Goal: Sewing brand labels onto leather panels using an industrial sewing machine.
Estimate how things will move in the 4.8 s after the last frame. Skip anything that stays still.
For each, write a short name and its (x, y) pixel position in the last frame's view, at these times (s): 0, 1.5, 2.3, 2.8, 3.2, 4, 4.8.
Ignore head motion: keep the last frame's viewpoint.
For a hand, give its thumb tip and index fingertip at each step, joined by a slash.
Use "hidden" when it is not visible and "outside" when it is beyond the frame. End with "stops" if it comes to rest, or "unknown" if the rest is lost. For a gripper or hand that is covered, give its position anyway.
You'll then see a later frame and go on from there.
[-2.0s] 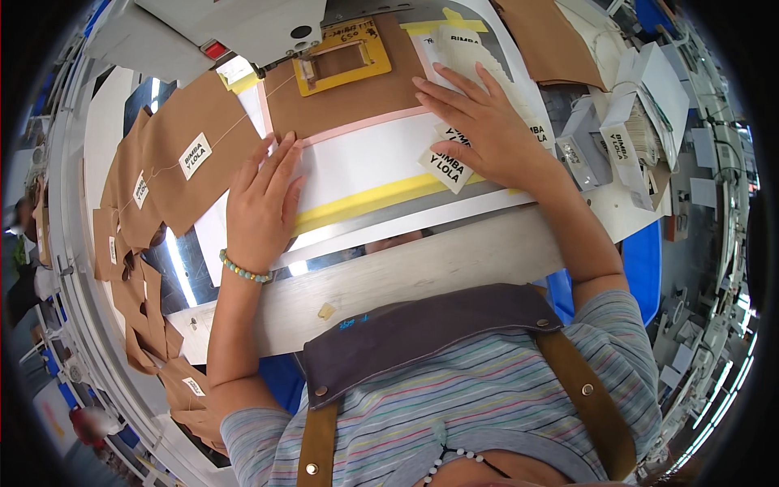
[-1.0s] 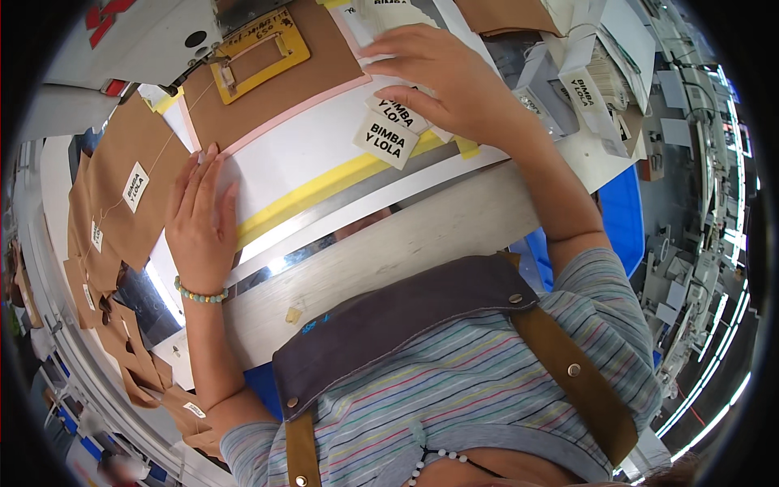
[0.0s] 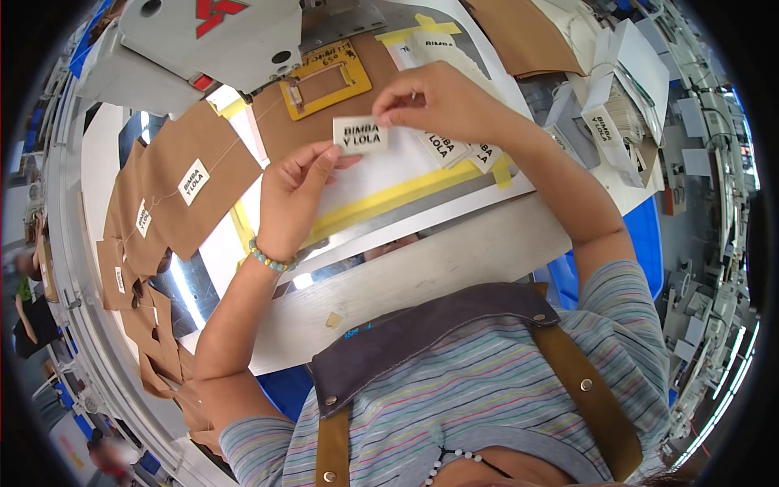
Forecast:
brown leather panel: (323, 103) (323, 103) (323, 103) (323, 103) (323, 103) (306, 106) (316, 101)
white BIMBA Y LOLA label: (360, 134) (322, 90) (317, 90) (308, 76) (315, 68) (290, 97) (295, 97)
left hand: (336, 152)/(340, 143) (309, 130)/(304, 100) (280, 135)/(280, 107) (271, 136)/(270, 105) (274, 134)/(274, 100) (293, 135)/(296, 103) (299, 133)/(300, 106)
right hand: (387, 121)/(382, 117) (350, 85)/(333, 81) (345, 88)/(316, 100) (336, 72)/(309, 81) (370, 59)/(343, 58) (450, 23)/(437, 13) (459, 27)/(439, 20)

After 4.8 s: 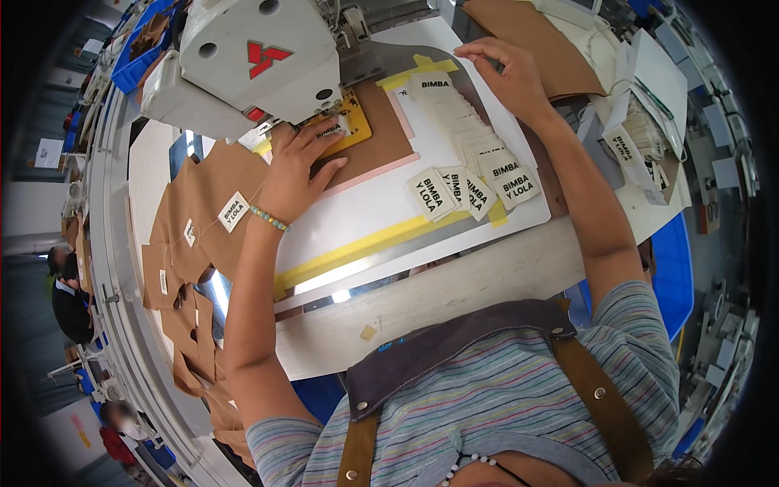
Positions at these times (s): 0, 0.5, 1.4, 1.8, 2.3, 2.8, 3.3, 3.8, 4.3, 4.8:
brown leather panel: (344, 139) (340, 127) (348, 131) (332, 145) (233, 174) (244, 175) stops
brown leather panel: hidden hidden hidden hidden (523, 48) (525, 48) (522, 44) (513, 41) (427, 69) (415, 81)
brown leather panel with label: (230, 209) (230, 209) (230, 209) (248, 183) (189, 211) (197, 266) stops
white BIMBA Y LOLA label: (331, 129) (327, 117) (351, 119) (300, 143) (237, 180) stops
left hand: (336, 163)/(336, 138) (319, 155)/(310, 128) (314, 159)/(301, 148) (310, 179)/(302, 180) (210, 229)/(206, 225) (281, 188)/(279, 160) (440, 151)/(449, 126) (497, 64)/(502, 53) (392, 138)/(398, 127) (395, 154)/(407, 142)
right hand: (477, 58)/(459, 51) (472, 63)/(459, 57) (395, 148)/(385, 129) (394, 152)/(395, 147) (533, 90)/(524, 77) (540, 93)/(543, 91) (540, 81)/(540, 79) (534, 84)/(532, 71) (485, 67)/(474, 66) (476, 67)/(458, 62)

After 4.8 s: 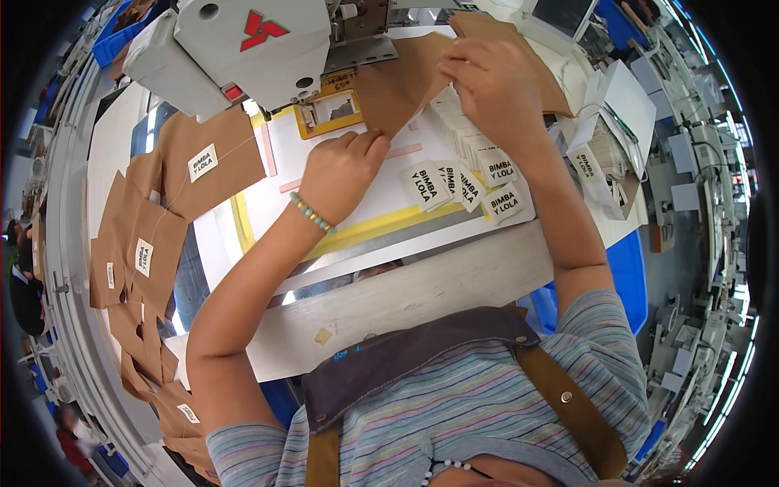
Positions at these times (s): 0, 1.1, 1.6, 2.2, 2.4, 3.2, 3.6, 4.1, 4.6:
brown leather panel: (399, 83) (345, 123) (333, 123) (337, 121) (340, 123) (354, 128) (350, 121) stops
white BIMBA Y LOLA label: (425, 185) (425, 185) (425, 185) (425, 185) (425, 185) (425, 185) (431, 184) (435, 177) (433, 165)
bunch of white brand labels: (476, 191) (476, 191) (476, 191) (476, 191) (476, 191) (476, 191) (479, 191) (482, 191) (464, 167)
left hand: (368, 152)/(381, 142) (297, 218)/(299, 181) (297, 218)/(291, 178) (300, 220)/(295, 177) (299, 221)/(294, 178) (296, 215)/(291, 179) (329, 216)/(330, 182) (417, 195)/(415, 159) (411, 180)/(414, 150)
right hand: (461, 77)/(445, 70) (412, 181)/(403, 142) (415, 184)/(404, 142) (419, 176)/(407, 134) (418, 181)/(406, 141) (463, 148)/(456, 119) (430, 179)/(417, 165) (495, 198)/(507, 167) (458, 184)/(483, 174)

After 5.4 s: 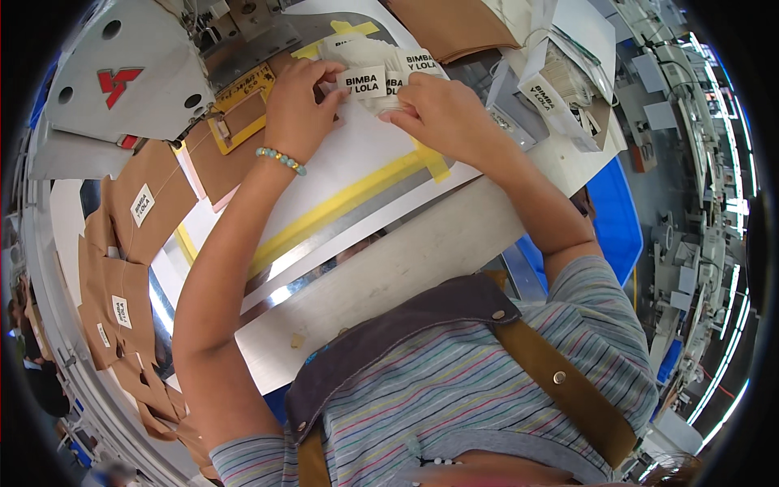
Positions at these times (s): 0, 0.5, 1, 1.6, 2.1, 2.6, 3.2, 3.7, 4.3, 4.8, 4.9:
white BIMBA Y LOLA label: (363, 83) (365, 93) (312, 95) (250, 112) (249, 105) (246, 112) (250, 112) (248, 115) (243, 117) (235, 107) (232, 104)
bunch of white brand labels: (393, 93) (373, 99) stops
left hand: (339, 92)/(339, 71) (338, 95)/(340, 72) (286, 166)/(280, 142) (240, 167)/(235, 137) (233, 159)/(234, 135) (237, 159)/(235, 131) (246, 159)/(234, 132) (242, 163)/(232, 127) (223, 170)/(213, 143) (209, 172)/(202, 143) (206, 172)/(199, 143)
right hand: (385, 115)/(412, 111) (381, 85)/(383, 73) (335, 81)/(333, 77) (255, 93)/(257, 91) (259, 81)/(252, 85) (252, 91)/(251, 88) (284, 97)/(271, 101) (280, 104)/(266, 106) (268, 112)/(245, 127) (258, 106)/(240, 115) (257, 104)/(240, 111)

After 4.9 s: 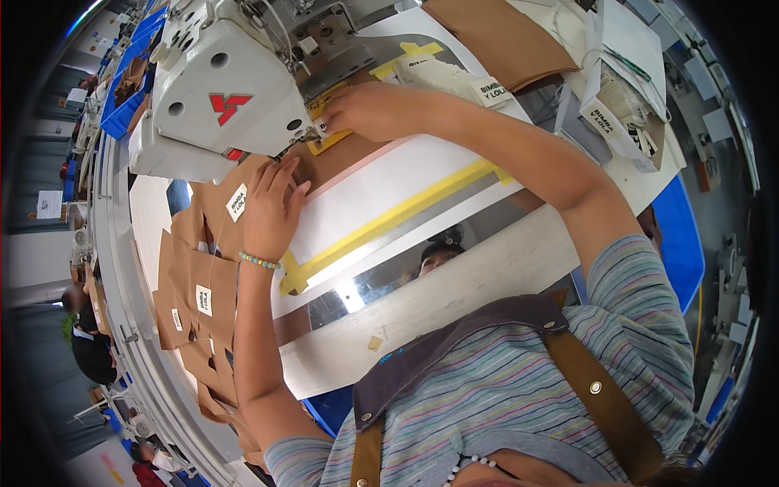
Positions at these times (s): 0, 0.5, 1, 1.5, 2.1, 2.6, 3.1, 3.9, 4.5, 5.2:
brown leather panel: (234, 201) (234, 201) (234, 201) (234, 201) (234, 201) (234, 201) (234, 201) (234, 201) (186, 269) (227, 328)
brown leather panel: (341, 140) (341, 140) (340, 149) (333, 159) (332, 159) (324, 145) (320, 151) (331, 161) (246, 220) (246, 220)
brown leather panel with label: (208, 298) (208, 298) (208, 298) (208, 298) (208, 298) (208, 298) (208, 298) (208, 298) (180, 324) (203, 375)
white BIMBA Y LOLA label: (324, 125) (330, 121) (321, 139) (316, 149) (315, 149) (306, 138) (306, 138) (328, 163) (243, 223) (243, 223)
left hand: (301, 184)/(294, 158) (302, 182)/(293, 155) (317, 179)/(312, 150) (323, 181)/(322, 153) (322, 180)/(321, 154) (301, 169)/(301, 148) (291, 196)/(269, 166) (300, 201)/(297, 197) (185, 285)/(188, 272) (222, 360)/(227, 382)
right hand: (348, 126)/(331, 132) (422, 74)/(403, 72) (455, 48)/(439, 42) (453, 54)/(437, 50) (452, 58)/(437, 54) (446, 64)/(432, 58) (374, 151)/(366, 136) (382, 168)/(383, 163) (509, 75)/(505, 50) (529, 65)/(517, 37)

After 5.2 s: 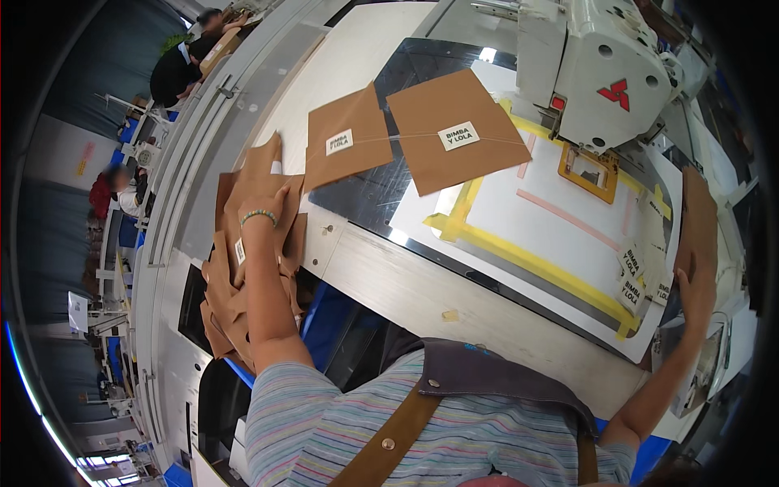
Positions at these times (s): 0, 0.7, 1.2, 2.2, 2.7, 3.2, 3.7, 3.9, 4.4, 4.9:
brown leather panel: (456, 131) (447, 155) (432, 116) (454, 122) stops
brown leather panel: (696, 225) (696, 225) (697, 234) (701, 223) (684, 212) (597, 185) (582, 185) stops
white BIMBA Y LOLA label: (458, 136) (449, 158) (436, 119) (452, 122) stops
left hand: (285, 184)/(265, 202) (440, 171)/(445, 135) (420, 127)/(428, 101) (616, 257)/(651, 247) (648, 205)/(653, 204) (530, 187)/(541, 183) (499, 208)/(524, 182) stops
right hand: (688, 274)/(700, 250) (682, 283)/(692, 249) (672, 274)/(682, 260) (700, 236)/(704, 227) (678, 250)/(682, 241) (621, 230)/(618, 221) (589, 265)/(607, 226) (597, 263)/(615, 225) (595, 270)/(609, 236) (595, 268)/(605, 235)

